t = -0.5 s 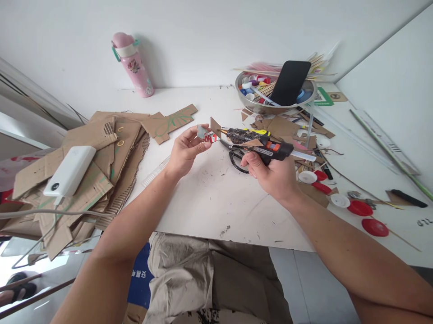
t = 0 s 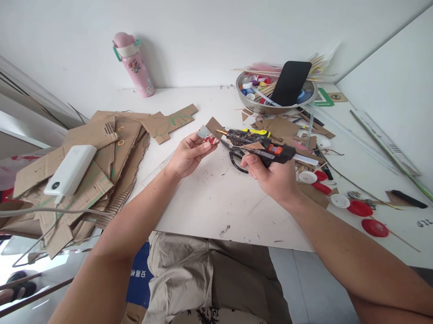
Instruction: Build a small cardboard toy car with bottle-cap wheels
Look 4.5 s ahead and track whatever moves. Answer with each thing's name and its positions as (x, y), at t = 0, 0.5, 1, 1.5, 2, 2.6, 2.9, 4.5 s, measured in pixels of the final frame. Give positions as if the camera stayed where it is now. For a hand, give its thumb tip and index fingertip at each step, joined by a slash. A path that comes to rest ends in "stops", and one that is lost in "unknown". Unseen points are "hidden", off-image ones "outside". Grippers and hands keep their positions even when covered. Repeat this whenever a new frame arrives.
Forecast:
black and orange hot glue gun: (260, 146) (262, 147) (263, 146) (265, 146) (265, 146) (264, 145) (251, 153) (253, 153)
left hand: (216, 145)/(206, 138) (216, 144)/(208, 137) (216, 144)/(207, 139) (217, 147)/(210, 141) (216, 144)/(208, 142) (215, 144)/(208, 126) (210, 146)/(206, 127) (211, 142)/(207, 130)

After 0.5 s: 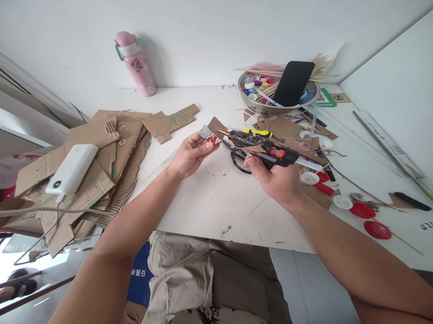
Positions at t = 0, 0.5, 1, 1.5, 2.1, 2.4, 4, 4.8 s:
small folded cardboard car frame with green and red print: (212, 132) (211, 132) (213, 133) (213, 131) (216, 136) (214, 136) (215, 136) (194, 121)
black and orange hot glue gun: (264, 148) (265, 147) (267, 146) (267, 146) (267, 146) (253, 153) (254, 153) (362, 117)
left hand: (217, 144)/(210, 137) (218, 144)/(209, 139) (219, 147)/(211, 141) (217, 144)/(210, 141) (216, 145)/(210, 126) (212, 146)/(207, 127) (213, 142)/(209, 130) (195, 128)/(182, 115)

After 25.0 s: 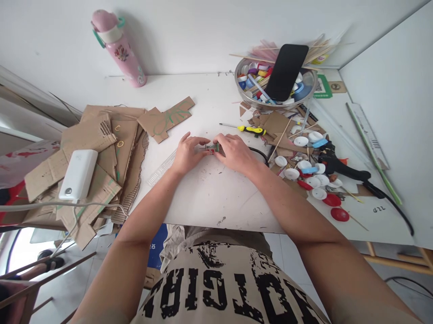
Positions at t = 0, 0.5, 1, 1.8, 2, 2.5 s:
small brown cardboard strip: hidden hidden hidden (232, 143) (225, 151) (225, 157)
left hand: (209, 151)/(208, 144) (208, 150)/(206, 143) (210, 149)/(206, 135) (212, 149)/(212, 141) (220, 155)/(218, 149) (221, 156)/(216, 153)
right hand: (211, 151)/(207, 146) (212, 150)/(205, 145) (236, 120)/(240, 118) (223, 143)/(224, 139) (215, 155)/(221, 150) (215, 157)/(216, 156)

